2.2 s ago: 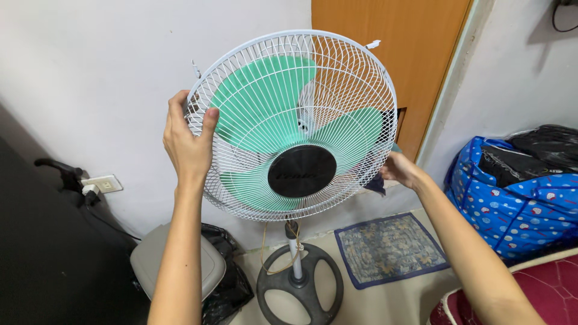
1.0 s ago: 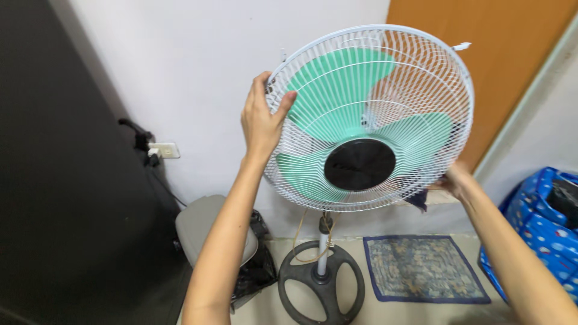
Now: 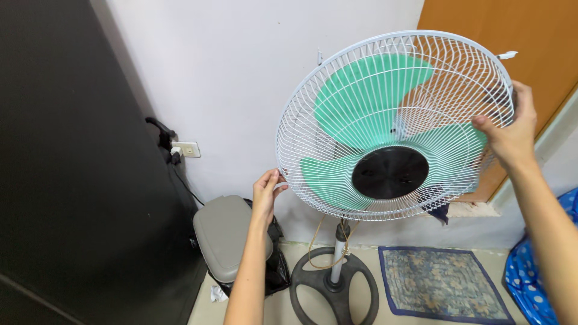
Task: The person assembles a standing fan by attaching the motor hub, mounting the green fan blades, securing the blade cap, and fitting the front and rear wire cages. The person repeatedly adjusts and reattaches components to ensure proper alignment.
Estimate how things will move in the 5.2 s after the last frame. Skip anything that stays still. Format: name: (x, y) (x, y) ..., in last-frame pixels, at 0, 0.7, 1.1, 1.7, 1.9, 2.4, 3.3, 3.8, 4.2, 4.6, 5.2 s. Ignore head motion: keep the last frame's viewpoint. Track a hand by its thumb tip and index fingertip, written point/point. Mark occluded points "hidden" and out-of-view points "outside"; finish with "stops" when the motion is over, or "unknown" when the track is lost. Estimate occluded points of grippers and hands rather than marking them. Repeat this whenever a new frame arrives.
white front fan grille with black center: (394, 135) (393, 134) (393, 134) (392, 135) (393, 133) (393, 136) (403, 146) (324, 300) (280, 319) (271, 298) (242, 248)
left hand: (276, 172)/(285, 170) (277, 171)/(283, 170) (276, 167)/(281, 165) (277, 160)/(289, 159) (268, 160)/(273, 176) (269, 170)/(265, 163) (308, 179)/(267, 160) (191, 307)/(203, 277) outside/(162, 318) outside (228, 302)/(208, 299)
right hand: (472, 122)/(500, 93) (474, 122)/(502, 90) (476, 122)/(501, 92) (479, 119)/(502, 89) (478, 121)/(499, 91) (474, 124)/(504, 85) (499, 128)/(523, 115) (454, 278)/(428, 255) (382, 294)/(367, 291) (354, 288)/(340, 258) (342, 284)/(333, 281)

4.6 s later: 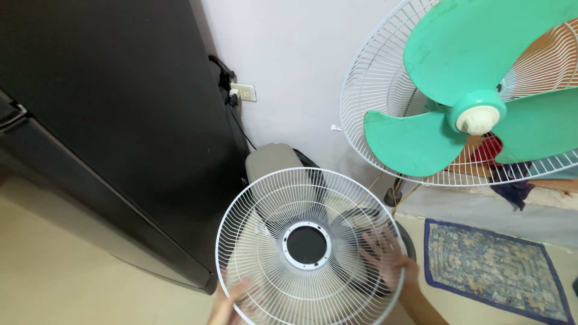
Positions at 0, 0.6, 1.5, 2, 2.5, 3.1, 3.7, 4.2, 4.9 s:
white front fan grille with black center: (309, 247) (284, 196) (277, 173) (295, 181) stops
white blade cap: (478, 120) (478, 120) (478, 120) (478, 120) (491, 118) (483, 126) stops
left hand: (245, 277)/(229, 266) (263, 243)/(244, 237) (272, 208)/(251, 209) (295, 182)/(296, 178) (483, 139)/(514, 113) (472, 141)/(500, 117) (470, 141)/(496, 120) (464, 143)/(446, 106) (491, 144)/(452, 134)
right hand: (393, 258)/(383, 226) (378, 252)/(367, 247) (443, 308)/(435, 302) (497, 256)/(511, 231) (541, 115)/(554, 83) (539, 111)/(552, 106) (540, 108)/(555, 102) (537, 111)/(547, 106) (537, 112)/(544, 107)

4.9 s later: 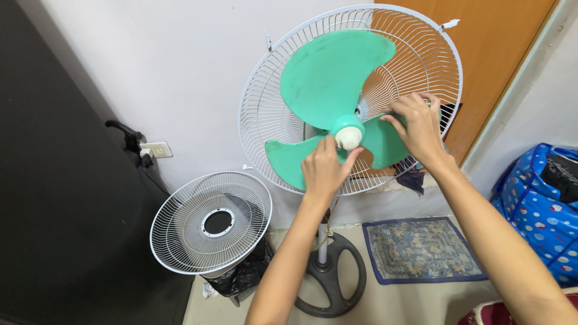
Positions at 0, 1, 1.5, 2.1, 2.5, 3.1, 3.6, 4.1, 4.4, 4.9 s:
left hand: (361, 149)/(334, 148) (345, 144)/(342, 149) (358, 150)/(337, 136) (353, 160)/(357, 143) (355, 148)/(339, 141) (353, 151)/(335, 134) (352, 150)/(353, 133) (359, 147)/(343, 134) (354, 151)/(356, 134) (355, 148)/(349, 134)

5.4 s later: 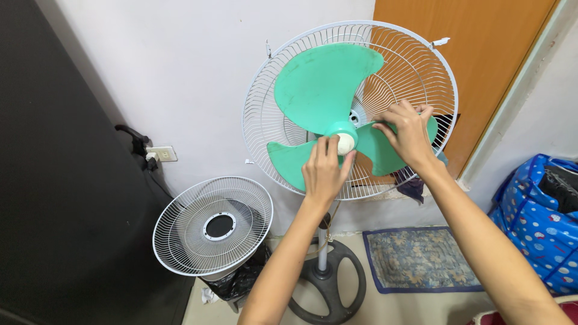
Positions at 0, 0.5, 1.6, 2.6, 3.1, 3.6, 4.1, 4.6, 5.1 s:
white blade cap: (343, 144) (343, 143) (344, 143) (340, 142) (340, 146) (240, 213) (227, 244) (224, 242) (219, 240)
left hand: (351, 151)/(337, 136) (346, 159)/(351, 146) (351, 157)/(341, 139) (348, 151)/(338, 138) (344, 160)/(345, 144) (247, 219)/(224, 210) (226, 244)/(222, 241) (220, 233)/(212, 223) (330, 155)/(338, 129)
right hand: (374, 126)/(376, 121) (375, 125)/(377, 120) (375, 126)/(377, 121) (373, 158)/(372, 149) (359, 149)/(350, 143) (352, 156)/(351, 146) (344, 177)/(346, 162) (353, 179)/(354, 161) (362, 165)/(362, 143)

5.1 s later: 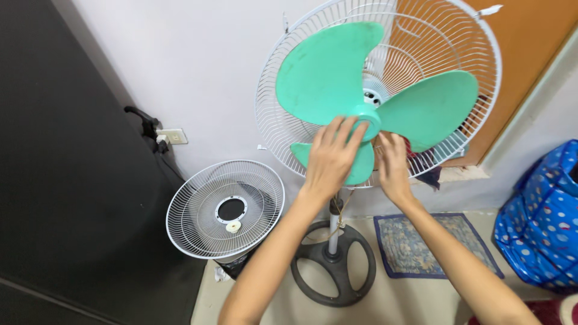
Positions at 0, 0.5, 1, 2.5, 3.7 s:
green three-blade fan propeller: (364, 122) (365, 130) (364, 132) (362, 139) (262, 212)
left hand: (352, 148)/(362, 120) (363, 128)/(377, 98) (361, 128)/(369, 106) (361, 132)/(367, 112) (278, 222)/(247, 202)
right hand: (382, 157)/(384, 134) (365, 141)/(377, 113) (364, 121)/(376, 92) (351, 135)/(360, 103) (360, 123)/(375, 92)

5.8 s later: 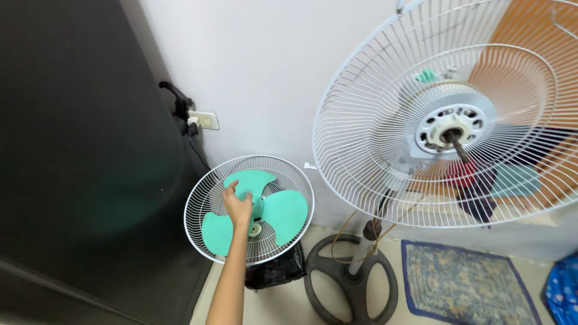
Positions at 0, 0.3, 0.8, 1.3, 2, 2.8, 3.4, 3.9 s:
green three-blade fan propeller: (252, 208) (259, 225) stops
white rear grille lock nut: (450, 132) (450, 132) (450, 132) (450, 138) (445, 139) (437, 137) stops
left hand: (252, 194)/(235, 182) (281, 187)/(279, 174) (418, 164)/(447, 142) (425, 159)/(459, 114) (430, 152)/(459, 127) (450, 156)/(424, 140) (445, 164)/(431, 141) (441, 160)/(436, 133)

